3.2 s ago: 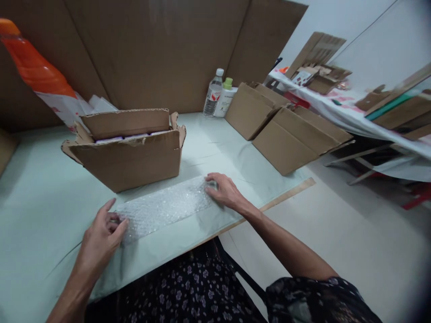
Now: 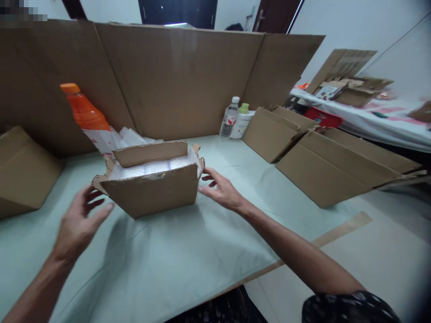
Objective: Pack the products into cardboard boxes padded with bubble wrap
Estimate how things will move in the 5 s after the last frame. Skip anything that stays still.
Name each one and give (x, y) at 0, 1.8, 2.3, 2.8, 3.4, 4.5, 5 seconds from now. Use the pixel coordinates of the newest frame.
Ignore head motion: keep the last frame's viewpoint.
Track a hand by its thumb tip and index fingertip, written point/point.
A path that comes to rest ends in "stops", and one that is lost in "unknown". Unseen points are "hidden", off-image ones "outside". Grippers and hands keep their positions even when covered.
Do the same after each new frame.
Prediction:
open cardboard box with purple-topped products: (155, 182) outside stops
open cardboard box with white product: (337, 167) (337, 167) (337, 167) (332, 169) (207, 209) (186, 159) (186, 157)
right hand: (198, 186)/(197, 169) (43, 284)/(34, 276) (193, 226)/(188, 218) (333, 163)/(346, 166) (234, 223)/(225, 220) (208, 180)/(207, 174) (209, 181)/(208, 176)

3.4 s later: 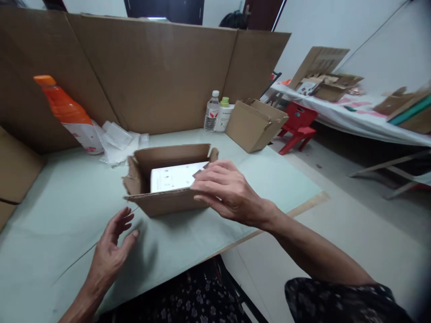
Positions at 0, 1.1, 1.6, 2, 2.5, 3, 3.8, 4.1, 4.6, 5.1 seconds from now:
open cardboard box with white product: (174, 182) (169, 149) (169, 147) (164, 146) stops
bubble wrap strip: (118, 140) (118, 140) (117, 135) (101, 141) (140, 225) (131, 220) (129, 216) (131, 215) (134, 216) (137, 226)
left hand: (136, 228)/(127, 209) (134, 168)/(131, 160) (121, 133)/(117, 135) (76, 156)/(83, 152) (144, 282)/(158, 284) (118, 240)/(130, 238) (121, 217)/(129, 213) (131, 250)/(131, 233) (125, 235)/(126, 224) (123, 233)/(125, 222)
right hand: (196, 192)/(192, 193) (191, 168)/(190, 163) (191, 169)/(191, 165) (192, 169)/(190, 162) (195, 167)/(193, 163) (156, 209)/(150, 208) (148, 236)/(142, 234) (146, 235)/(142, 235) (146, 238)/(140, 233) (146, 238)/(142, 227)

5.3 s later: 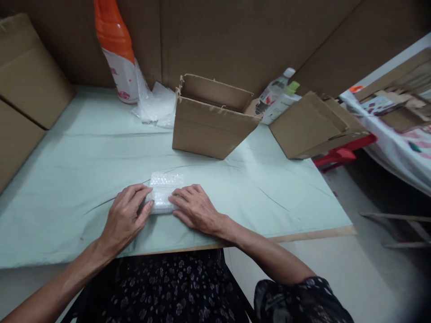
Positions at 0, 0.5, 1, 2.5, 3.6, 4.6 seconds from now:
open cardboard box with white product: (211, 119) (211, 119) (211, 119) (215, 123) (217, 115) (184, 139)
bubble wrap strip: (166, 195) (159, 204) (176, 201) (192, 103) (190, 101) (145, 126)
left hand: (150, 199)/(153, 190) (156, 206)/(144, 186) (170, 197)/(166, 192) (184, 125)/(187, 120) (182, 124)/(170, 102) (151, 160)/(142, 141)
right hand: (174, 212)/(169, 201) (174, 207)/(169, 198) (184, 206)/(182, 194) (195, 93)/(198, 95) (265, 98)/(256, 95) (215, 153)/(215, 142)

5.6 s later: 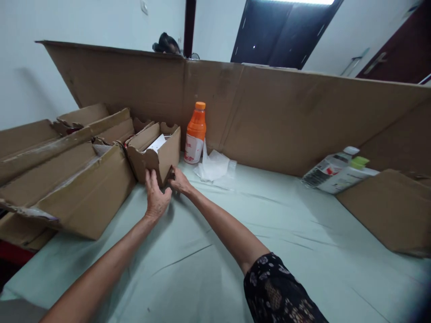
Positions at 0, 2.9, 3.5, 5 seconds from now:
open cardboard box with white product: (391, 211) (372, 238) (264, 256) (255, 214)
left hand: (168, 189)/(155, 169) (180, 201)/(176, 199) (228, 274)/(222, 245) (207, 236)/(203, 208)

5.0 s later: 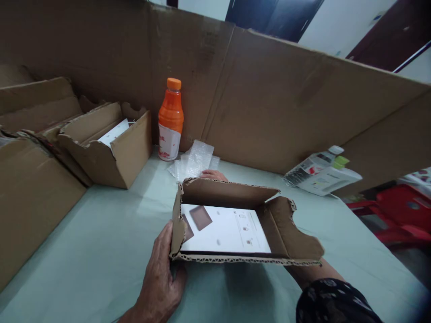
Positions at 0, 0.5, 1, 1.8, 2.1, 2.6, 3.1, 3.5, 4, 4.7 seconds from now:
open cardboard box with white product: (236, 229) (234, 225) (217, 225) (229, 249) stops
small bubble wrap sheet: (199, 159) (200, 159) (256, 170) (282, 283) (282, 281) outside (280, 317) outside outside outside
left hand: (176, 258)/(172, 224) (175, 257)/(171, 226) (175, 257)/(171, 230) outside outside outside/(250, 285) outside/(252, 288) outside outside outside/(260, 312)
right hand: (205, 182)/(201, 179) (202, 178)/(203, 180) (264, 178)/(262, 181) outside/(277, 310) (274, 319)/(265, 310) outside outside outside outside outside

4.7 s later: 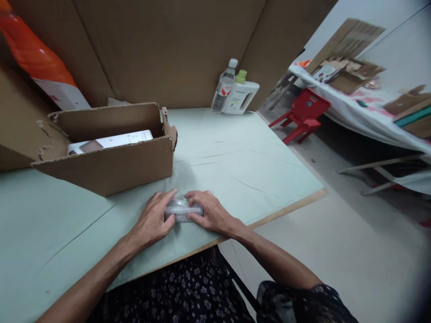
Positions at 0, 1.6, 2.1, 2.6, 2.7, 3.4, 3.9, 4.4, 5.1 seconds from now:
open cardboard box with white product: (113, 153) (113, 153) (111, 151) (94, 185) (74, 193) outside outside outside outside
small bubble wrap sheet: (182, 208) (158, 129) (159, 148) (160, 167) (147, 169) hidden hidden hidden hidden
left hand: (171, 213)/(179, 191) (154, 203)/(159, 199) (95, 183)/(77, 163) (87, 231)/(63, 211) (75, 239)/(50, 224) outside outside outside outside
right hand: (188, 214)/(188, 207) (159, 123)/(159, 130) (167, 165)/(164, 150) (166, 194)/(158, 173) (156, 196)/(145, 175) (25, 194)/(13, 156) (43, 204)/(20, 188) (41, 201)/(22, 203) (42, 199)/(25, 204)

